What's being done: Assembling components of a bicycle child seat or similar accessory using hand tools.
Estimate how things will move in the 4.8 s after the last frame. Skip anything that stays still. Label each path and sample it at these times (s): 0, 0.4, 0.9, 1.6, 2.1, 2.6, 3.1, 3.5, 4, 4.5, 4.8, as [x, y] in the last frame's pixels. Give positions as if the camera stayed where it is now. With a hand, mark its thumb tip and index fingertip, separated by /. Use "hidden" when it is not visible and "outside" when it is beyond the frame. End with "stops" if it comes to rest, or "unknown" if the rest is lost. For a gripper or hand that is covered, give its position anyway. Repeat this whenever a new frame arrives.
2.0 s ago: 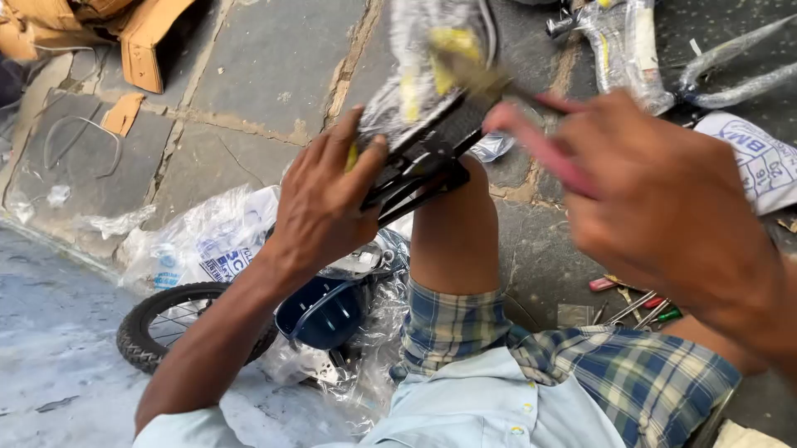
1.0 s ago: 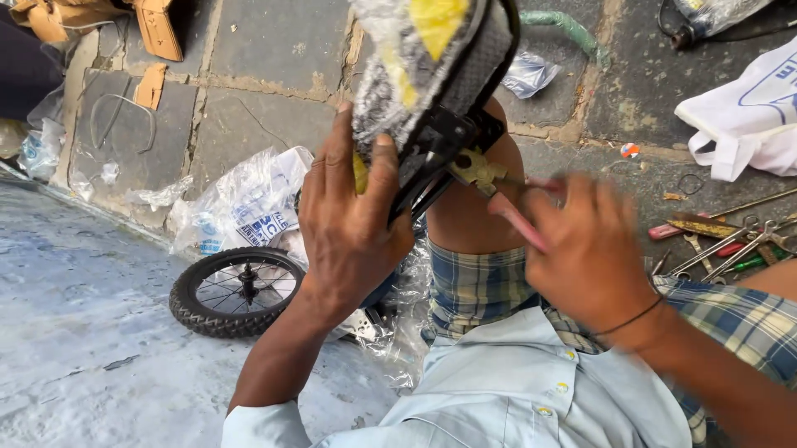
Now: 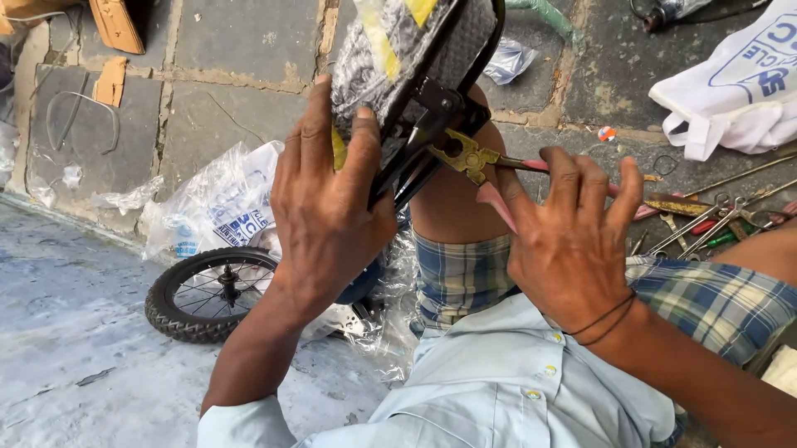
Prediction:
bubble-wrapped yellow and grey bicycle child seat with black frame: [411, 77] [411, 74] [422, 78] [431, 77] [431, 77] [424, 73] [422, 67] [424, 71] [420, 67] [436, 65] [416, 67]
pink-handled pliers: [501, 174] [505, 186] [493, 186] [497, 206] [502, 174] [504, 169] [500, 173] [494, 166] [502, 171] [485, 199] [493, 167]
left hand: [366, 168]/[362, 109] [361, 161]/[356, 107] [378, 157]/[376, 99] [385, 149]/[383, 97] [394, 144]/[385, 91] [390, 145]/[375, 78] [385, 136]/[371, 83] [403, 138]/[377, 80] [402, 129]/[373, 75] [395, 139]/[390, 91] [401, 139]/[370, 71]
right hand: [503, 200]/[500, 170] [503, 231]/[496, 191] [498, 230]/[516, 257] [520, 228]/[515, 192] [503, 197]/[506, 170] [503, 206]/[505, 172] [503, 219]/[492, 180] [491, 195]/[513, 162] [504, 207]/[501, 175] [499, 223]/[509, 240] [483, 203]/[491, 178]

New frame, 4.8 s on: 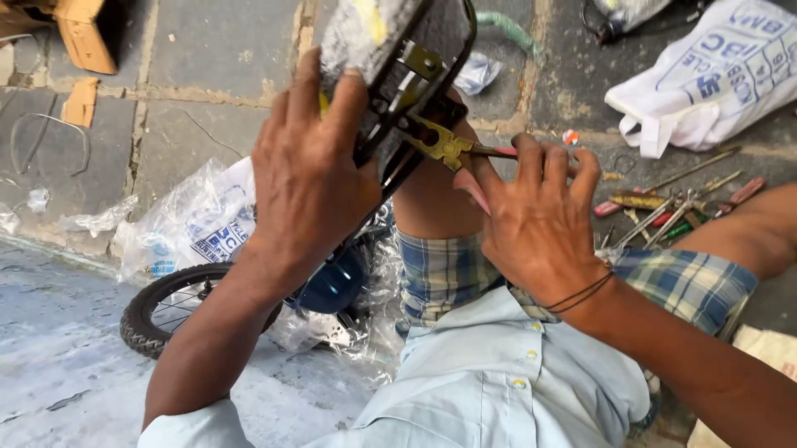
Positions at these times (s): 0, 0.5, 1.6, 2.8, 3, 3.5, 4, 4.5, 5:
bubble-wrapped yellow and grey bicycle child seat with black frame: [396, 65] [393, 66] [399, 70] [414, 74] [422, 75] [416, 73] [407, 69] [416, 77] [421, 81]
pink-handled pliers: [473, 162] [456, 195] [477, 161] [488, 189] [480, 209] [485, 190] [488, 188] [482, 208] [483, 226]
left hand: [384, 136]/[352, 69] [377, 130]/[348, 69] [393, 130]/[364, 63] [388, 173]/[383, 135] [394, 170]/[387, 140] [389, 168]/[382, 133] [386, 167]/[374, 131] [385, 162]/[381, 134] [391, 163]/[385, 139]
right hand: [465, 196]/[472, 173] [456, 234]/[451, 199] [480, 184]/[506, 182] [482, 226]/[486, 185] [480, 246]/[471, 211] [484, 228]/[484, 190] [486, 224]/[482, 183] [475, 251]/[463, 232] [483, 261]/[486, 254]

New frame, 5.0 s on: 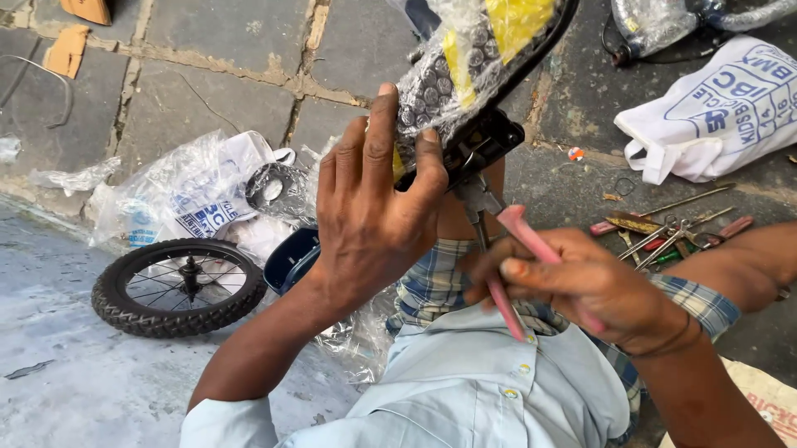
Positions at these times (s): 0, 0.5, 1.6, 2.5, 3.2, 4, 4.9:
bubble-wrapped yellow and grey bicycle child seat with black frame: [473, 80] [474, 76] [467, 74] [462, 71] [461, 74] [463, 78] [454, 79]
pink-handled pliers: [501, 234] [502, 230] [501, 214] [502, 211] [499, 217] [501, 212] [496, 199]
left hand: [426, 160]/[426, 134] [423, 159]/[428, 130] [419, 162]/[424, 126] [416, 161]/[422, 125] [411, 162]/[419, 127] [423, 153]/[424, 122] [421, 153]/[424, 113]
right hand: [498, 270]/[499, 262] [502, 271]/[513, 281] [503, 222]/[514, 200] [481, 246]/[487, 212] [494, 246]/[510, 246] [491, 251]/[508, 272] [494, 241]/[521, 245]

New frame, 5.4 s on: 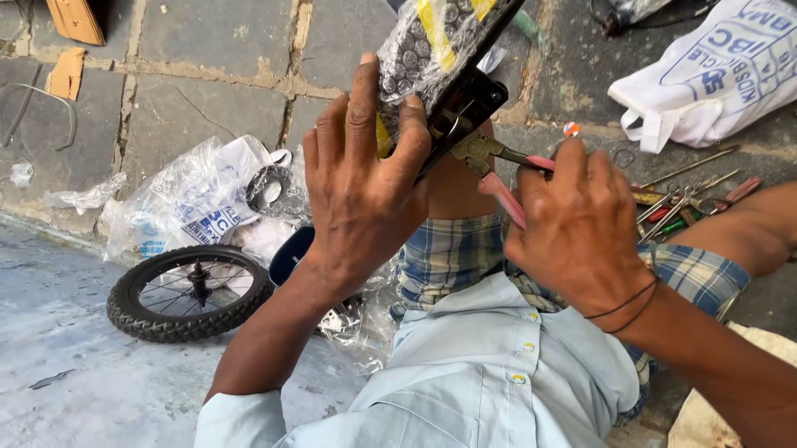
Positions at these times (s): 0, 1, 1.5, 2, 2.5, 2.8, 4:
bubble-wrapped yellow and grey bicycle child seat with black frame: [443, 62] outside [549, 135] [548, 136] [550, 135] [566, 140] [618, 181]
pink-handled pliers: [501, 168] outside [645, 175] [642, 190] [643, 177] [652, 252] [660, 294]
left hand: [414, 142]/[412, 104] outside [538, 179]/[483, 132] [541, 167]/[524, 143] [558, 177]/[512, 149] [572, 182]/[543, 164] [616, 238]/[593, 185]
right hand: [505, 201]/[528, 192] outside [600, 188]/[605, 167] [591, 206]/[611, 181] [606, 203]/[621, 183] [635, 278]/[620, 267] [635, 329]/[655, 300]

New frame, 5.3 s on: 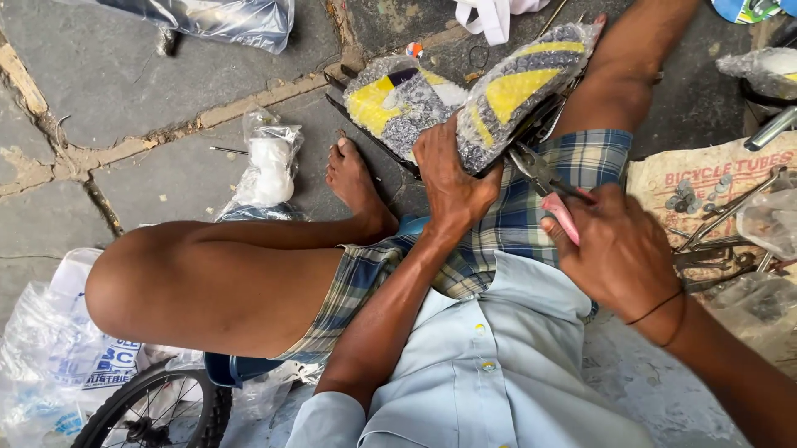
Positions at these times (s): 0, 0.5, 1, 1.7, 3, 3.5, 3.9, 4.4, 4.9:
bubble-wrapped yellow and grey bicycle child seat with black frame: [463, 106] [469, 106] [469, 106] [465, 106] [461, 121] [455, 112] [449, 118] [423, 104] [409, 113]
pink-handled pliers: [555, 197] [552, 196] [553, 191] [557, 188] [547, 218] [545, 193] [530, 221] [540, 187] [548, 176]
left hand: [499, 157]/[462, 110] [497, 159]/[467, 111] [494, 164]/[465, 111] [491, 159]/[459, 111] [491, 164]/[463, 116] [488, 162]/[457, 114] [474, 170]/[439, 120] [442, 160]/[393, 125] [437, 166]/[374, 118]
right hand: [545, 231]/[553, 206] [543, 235]/[562, 245] [541, 230]/[549, 208] [556, 226]/[571, 192] [535, 244]/[536, 250] [543, 225]/[563, 206] [539, 267]/[532, 279] [524, 228]/[534, 195] [532, 219]/[552, 228]

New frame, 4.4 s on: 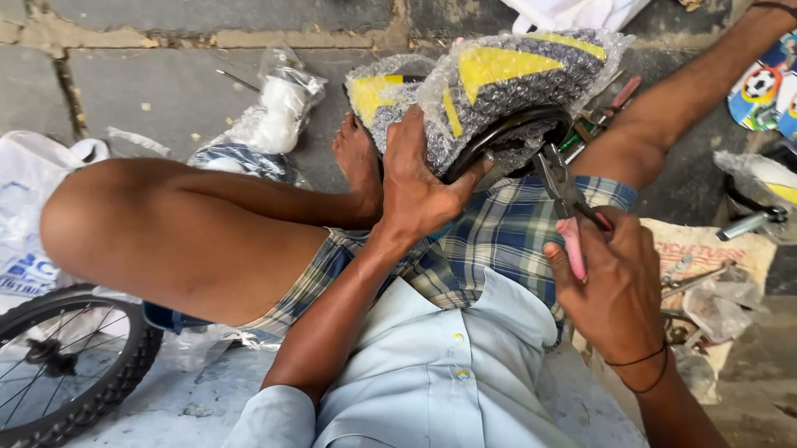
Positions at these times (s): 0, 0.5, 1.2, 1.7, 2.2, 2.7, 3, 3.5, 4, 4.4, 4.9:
bubble-wrapped yellow and grey bicycle child seat with black frame: [488, 102] [471, 106] [468, 97] [471, 98] [403, 179] [390, 152] [445, 149] [462, 143] [464, 139] [467, 136] [457, 139]
pink-handled pliers: [573, 217] [579, 208] [573, 160] [601, 107] [437, 95] [504, 224] [564, 254] [537, 246] [535, 246] [524, 254] [519, 263]
left hand: [487, 164]/[450, 113] [481, 168]/[434, 100] [463, 159]/[427, 113] [461, 170]/[419, 133] [430, 175]/outside [408, 253]/[366, 173] [452, 237]/[424, 189] [476, 234]/[457, 187] [475, 227]/[450, 181] stops
right hand: [545, 252]/[563, 223] [552, 245]/[567, 257] [528, 158]/[553, 135] [520, 125]/[558, 134] [411, 142]/[441, 114] [482, 238]/[503, 226] [555, 295]/[543, 270] [554, 267]/[550, 242] [551, 282]/[544, 241] [524, 296]/[519, 285] [529, 289]/[526, 256]

